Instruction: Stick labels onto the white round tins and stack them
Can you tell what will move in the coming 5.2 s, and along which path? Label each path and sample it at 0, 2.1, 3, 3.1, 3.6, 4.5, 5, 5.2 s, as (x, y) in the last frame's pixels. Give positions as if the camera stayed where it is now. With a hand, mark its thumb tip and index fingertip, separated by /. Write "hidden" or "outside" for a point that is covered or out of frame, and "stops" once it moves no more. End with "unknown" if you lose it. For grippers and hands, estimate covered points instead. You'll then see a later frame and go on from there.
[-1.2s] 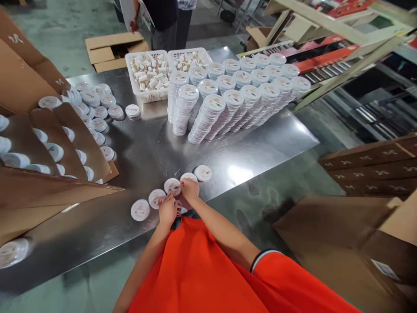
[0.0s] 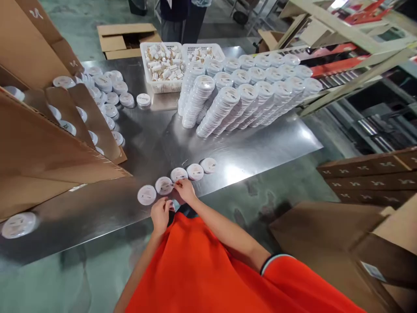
small white label sheet: (174, 205) (169, 197) (148, 216) (150, 215) (154, 214) stops
left hand: (168, 200)/(168, 210) (179, 200)/(175, 198) (146, 208)/(147, 215) (148, 209)/(148, 214) (152, 208)/(153, 214) (151, 209)/(152, 215) stops
right hand: (174, 185)/(173, 187) (168, 203)/(169, 201) (161, 192)/(160, 187) (162, 192)/(160, 183) (159, 188)/(158, 188) (153, 190)/(154, 191) (153, 187)/(156, 186) (155, 186)/(156, 186)

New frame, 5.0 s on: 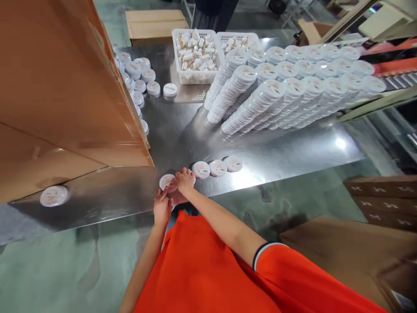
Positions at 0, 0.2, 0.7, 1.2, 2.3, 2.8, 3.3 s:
white round tin: (167, 183) (167, 183) (167, 183) (167, 183) (167, 183) (167, 183) (178, 175)
small white label sheet: (172, 204) (173, 205) (166, 200) (155, 214) hidden hidden hidden
left hand: (169, 199)/(170, 206) (169, 198)/(170, 206) (164, 201)/(165, 196) (154, 212)/(154, 220) unknown
right hand: (174, 179)/(177, 178) (177, 177)/(177, 178) (169, 203)/(167, 201) (174, 197)/(173, 199) (199, 187)/(198, 188) (240, 170)/(238, 160) (227, 171)/(227, 161)

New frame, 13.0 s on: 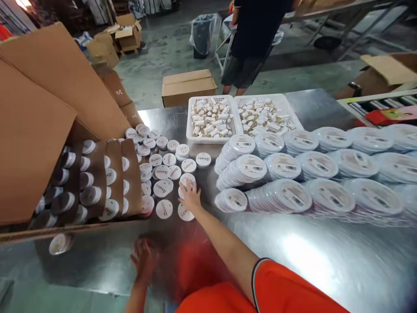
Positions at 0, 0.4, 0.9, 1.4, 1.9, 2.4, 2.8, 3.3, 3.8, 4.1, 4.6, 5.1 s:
white round tin: (164, 209) (163, 211) (165, 244) (162, 255) (159, 267) (158, 269) (154, 271) (150, 272) (154, 269) stops
white round tin: (186, 211) (195, 266) (193, 272) (189, 271) (178, 269) (176, 266) stops
white round tin: (188, 183) (200, 237) (209, 252) (209, 255) (209, 255) (209, 255) (209, 254) (195, 260) (194, 265) stops
white round tin: hidden hidden hidden hidden hidden hidden hidden hidden hidden hidden (165, 185) (227, 256)
left hand: (154, 255)/(145, 240) (168, 227)/(167, 210) (164, 255)/(166, 241) unknown
right hand: (179, 199)/(180, 183) (195, 258)/(196, 233) (203, 286)/(207, 261) (192, 292)/(183, 267) (184, 263)/(181, 251) (178, 280)/(173, 258) (206, 265)/(213, 246) (199, 275)/(201, 253) (195, 279)/(189, 257) (190, 249)/(187, 228) (164, 199)/(153, 189) (234, 254)/(232, 246)

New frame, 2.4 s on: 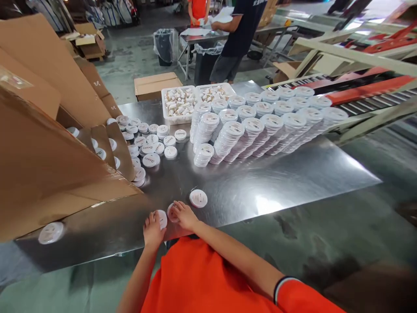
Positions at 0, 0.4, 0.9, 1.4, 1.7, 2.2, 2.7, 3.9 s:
white round tin: (198, 198) (197, 197) (187, 204) stops
white round tin: hidden hidden hidden hidden hidden (153, 158) (210, 196) (227, 198)
white round tin: (138, 176) (138, 176) (138, 176) (138, 176) (138, 176) (138, 176) (143, 181) (204, 201)
left hand: (161, 228)/(156, 212) (170, 226)/(171, 208) (165, 224)/(167, 210) (159, 227)/(156, 211) (160, 228)/(155, 213) (159, 214)/(157, 198) (149, 182)/(151, 177) (203, 207)/(200, 193)
right hand: (177, 221)/(170, 208) (196, 204)/(199, 191) (192, 213)/(191, 199) (190, 216)/(183, 204) (182, 197)/(178, 185) (154, 169)/(144, 163) (214, 192)/(213, 189) (228, 209)/(222, 193)

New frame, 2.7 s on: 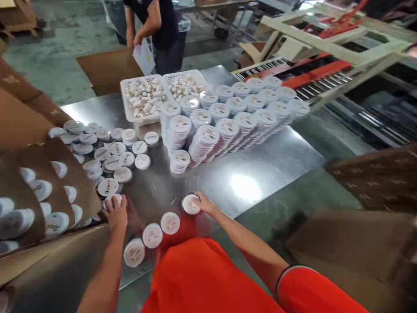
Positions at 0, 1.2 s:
white round tin: (191, 204) (207, 204)
white round tin: (113, 204) (185, 213)
left hand: (120, 205)/(122, 196) (185, 219)/(180, 204)
right hand: (195, 200)/(193, 196) (209, 216)/(202, 199)

